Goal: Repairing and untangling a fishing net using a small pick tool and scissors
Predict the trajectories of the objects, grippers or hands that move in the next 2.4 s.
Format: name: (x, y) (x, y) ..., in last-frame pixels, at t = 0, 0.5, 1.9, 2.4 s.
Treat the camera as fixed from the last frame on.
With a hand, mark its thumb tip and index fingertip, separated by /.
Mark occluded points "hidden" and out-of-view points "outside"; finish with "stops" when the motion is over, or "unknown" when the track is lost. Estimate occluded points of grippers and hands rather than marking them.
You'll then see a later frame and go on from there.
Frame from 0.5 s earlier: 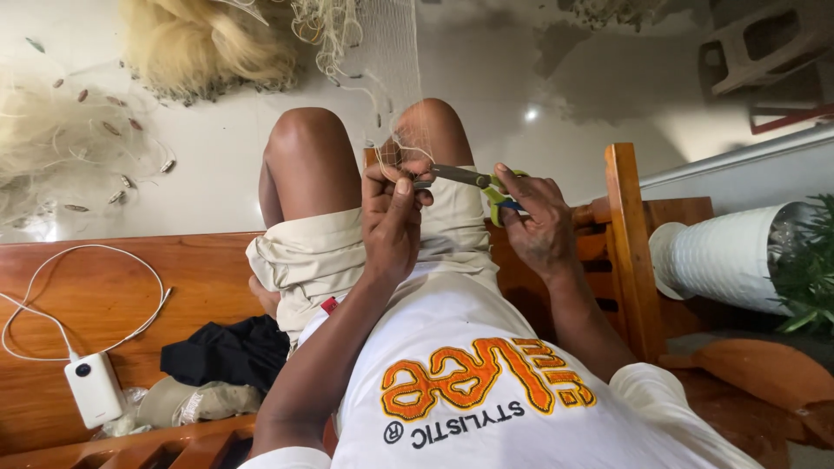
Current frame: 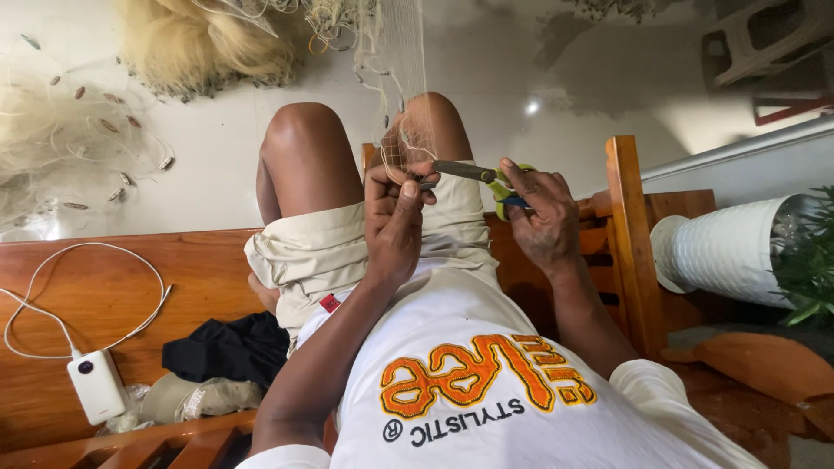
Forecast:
green-handled scissors: (489, 177) (488, 179) (481, 166) (467, 165)
white fishing net with weighted cord: (394, 81) (388, 81) (369, 73) (369, 72)
left hand: (407, 183)/(404, 177) (405, 184)/(401, 176) (390, 176)/(378, 180) (407, 182)/(386, 194)
right hand: (513, 193)/(507, 160) (511, 198)/(503, 162) (493, 190)/(494, 147) (488, 189)/(483, 152)

